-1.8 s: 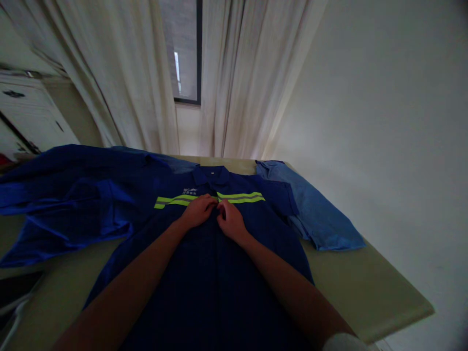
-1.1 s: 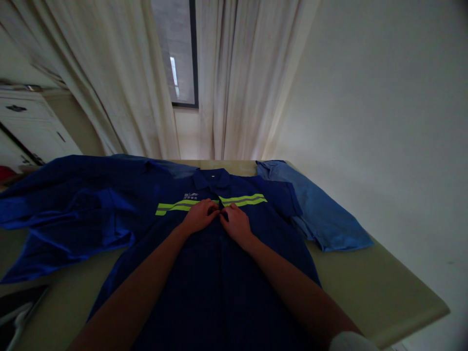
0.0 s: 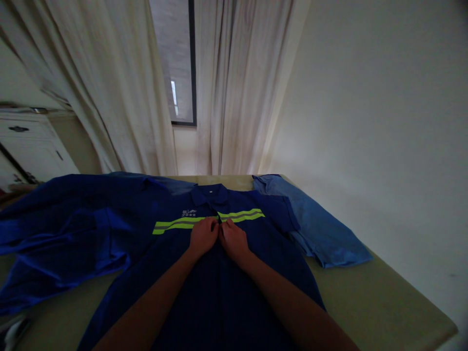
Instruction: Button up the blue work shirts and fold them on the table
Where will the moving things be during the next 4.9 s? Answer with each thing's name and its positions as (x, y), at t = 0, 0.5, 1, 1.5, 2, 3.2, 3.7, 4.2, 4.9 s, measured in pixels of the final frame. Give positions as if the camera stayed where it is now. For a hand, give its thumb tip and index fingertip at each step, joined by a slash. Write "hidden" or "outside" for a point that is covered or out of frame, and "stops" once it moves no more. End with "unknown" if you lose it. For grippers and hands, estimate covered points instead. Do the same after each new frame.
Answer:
dark blue work shirt with yellow stripes: (220, 280) (222, 277) (220, 278) (221, 284) (227, 281) (221, 267) (222, 268) (226, 278) (225, 276)
left hand: (215, 224)/(217, 227) (216, 221)/(217, 224) (216, 224)/(222, 222) (218, 226)/(221, 224) (221, 239)/(218, 220) (213, 244)/(217, 235) (213, 243)/(220, 236) (218, 263)/(225, 252) (222, 262)/(222, 249)
right hand: (219, 229)/(220, 231) (221, 227)/(219, 228) (227, 230)/(223, 225) (228, 259)/(223, 253) (223, 253)/(223, 251) (219, 238)/(222, 235) (231, 251)/(226, 246) (232, 269)/(226, 265) (223, 280)/(225, 270)

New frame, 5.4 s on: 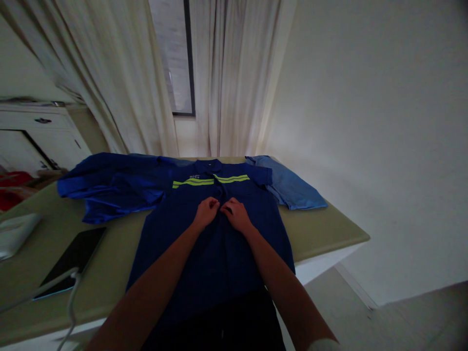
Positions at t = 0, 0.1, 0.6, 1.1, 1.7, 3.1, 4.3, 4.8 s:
dark blue work shirt with yellow stripes: (222, 216) (222, 216) (223, 216) (225, 217) (224, 217) (224, 218) (222, 222) (223, 245)
left hand: (218, 203)/(219, 204) (218, 203)/(219, 204) (225, 214)/(226, 215) (230, 218)/(223, 223) (233, 219)/(222, 226) (230, 224)/(228, 210) (220, 231)/(226, 213) (226, 254)/(230, 233)
right hand: (221, 208)/(220, 210) (220, 209)/(220, 211) (231, 212)/(227, 208) (233, 233)/(228, 236) (228, 235)/(227, 237) (246, 223)/(243, 220) (219, 245)/(223, 225) (219, 249)/(227, 245)

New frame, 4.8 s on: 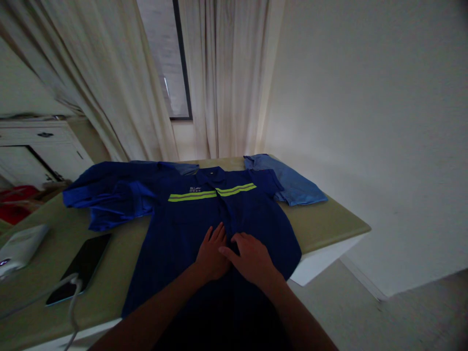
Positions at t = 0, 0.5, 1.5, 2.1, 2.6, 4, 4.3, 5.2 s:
left hand: (229, 252)/(232, 233) (227, 227)/(232, 215) (219, 199)/(220, 199) stops
right hand: (221, 248)/(230, 244) (228, 199)/(223, 193) (223, 197)/(224, 196) (224, 200)/(222, 197) (223, 197)/(221, 200) (223, 197)/(220, 198) (222, 196)/(221, 196) (224, 196)/(221, 193)

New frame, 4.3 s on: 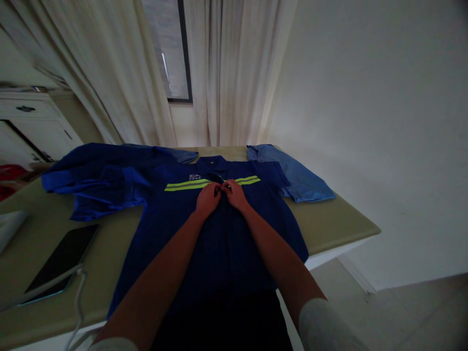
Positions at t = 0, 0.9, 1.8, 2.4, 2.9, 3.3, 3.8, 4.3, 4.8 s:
dark blue work shirt with yellow stripes: (226, 230) (226, 230) (223, 226) (222, 226) (222, 225) (222, 225) (221, 225) (221, 215) (222, 215)
left hand: (219, 192)/(221, 188) (220, 190)/(220, 190) (220, 206)/(221, 204) (215, 208)/(222, 201) (216, 208)/(217, 208) (216, 207)/(217, 205) (219, 204)/(222, 195) (217, 193)/(218, 194) (221, 218)/(222, 213)
right hand: (223, 187)/(221, 188) (224, 188)/(221, 185) (227, 198)/(224, 199) (221, 206)/(220, 204) (221, 206)/(221, 205) (220, 202)/(220, 202) (226, 201)/(222, 194) (230, 206)/(224, 209) (230, 201)/(227, 206)

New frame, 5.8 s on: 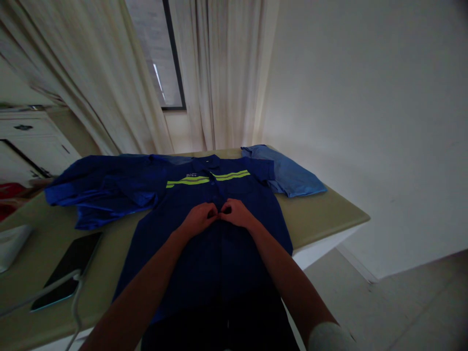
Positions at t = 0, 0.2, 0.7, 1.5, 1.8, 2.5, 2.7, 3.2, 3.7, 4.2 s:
right hand: (219, 215)/(220, 214) (221, 213)/(221, 212) (223, 206)/(224, 207) stops

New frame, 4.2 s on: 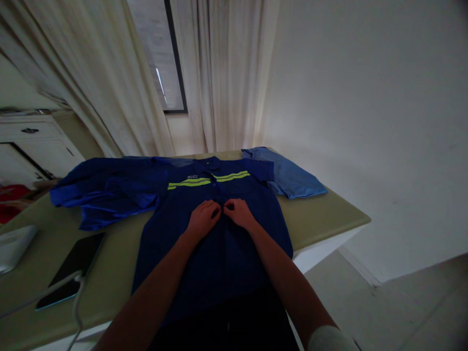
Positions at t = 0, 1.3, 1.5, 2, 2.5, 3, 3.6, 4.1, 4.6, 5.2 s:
right hand: (224, 209)/(222, 207) (223, 210)/(221, 208) (223, 209)/(221, 210) (225, 208)/(222, 211) (223, 211)/(221, 211) (222, 213)/(220, 211) (223, 210)/(221, 210) (223, 209)/(222, 209) (230, 206)/(225, 202) (238, 243)/(238, 241)

